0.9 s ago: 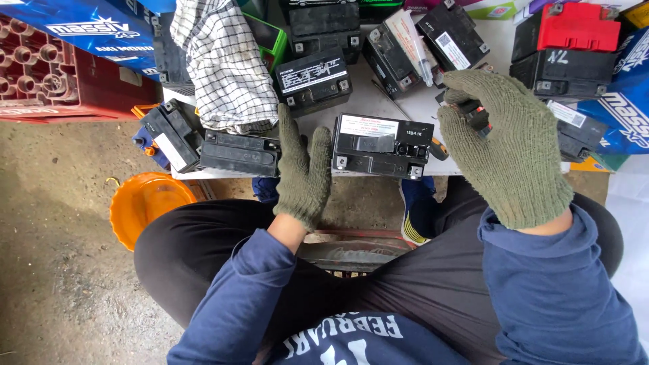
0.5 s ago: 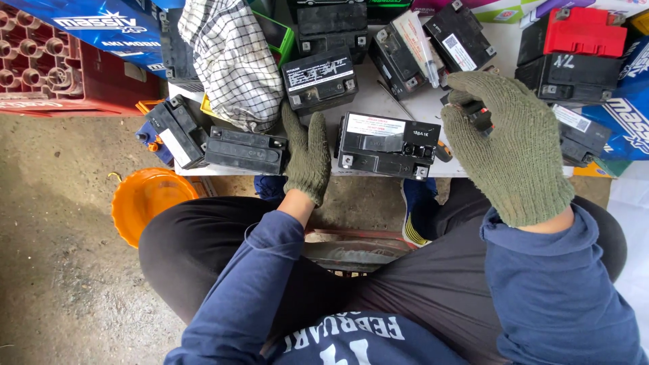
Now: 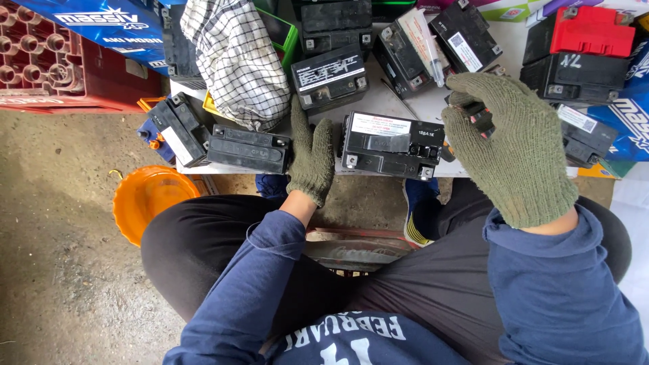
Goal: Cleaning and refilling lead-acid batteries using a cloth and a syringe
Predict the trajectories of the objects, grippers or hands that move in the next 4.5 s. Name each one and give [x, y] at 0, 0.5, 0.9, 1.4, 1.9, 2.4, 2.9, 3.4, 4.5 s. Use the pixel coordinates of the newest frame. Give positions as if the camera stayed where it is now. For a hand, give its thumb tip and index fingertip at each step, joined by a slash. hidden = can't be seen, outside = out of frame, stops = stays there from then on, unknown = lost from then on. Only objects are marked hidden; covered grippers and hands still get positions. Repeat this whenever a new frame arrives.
left hand: [323, 125]/[297, 99] [325, 132]/[304, 98] [326, 132]/[315, 110] [332, 114]/[317, 99] [323, 116]/[321, 105] [321, 116]/[320, 107] [331, 123]/[307, 109] [307, 114]/[308, 92] [329, 139]/[309, 110]

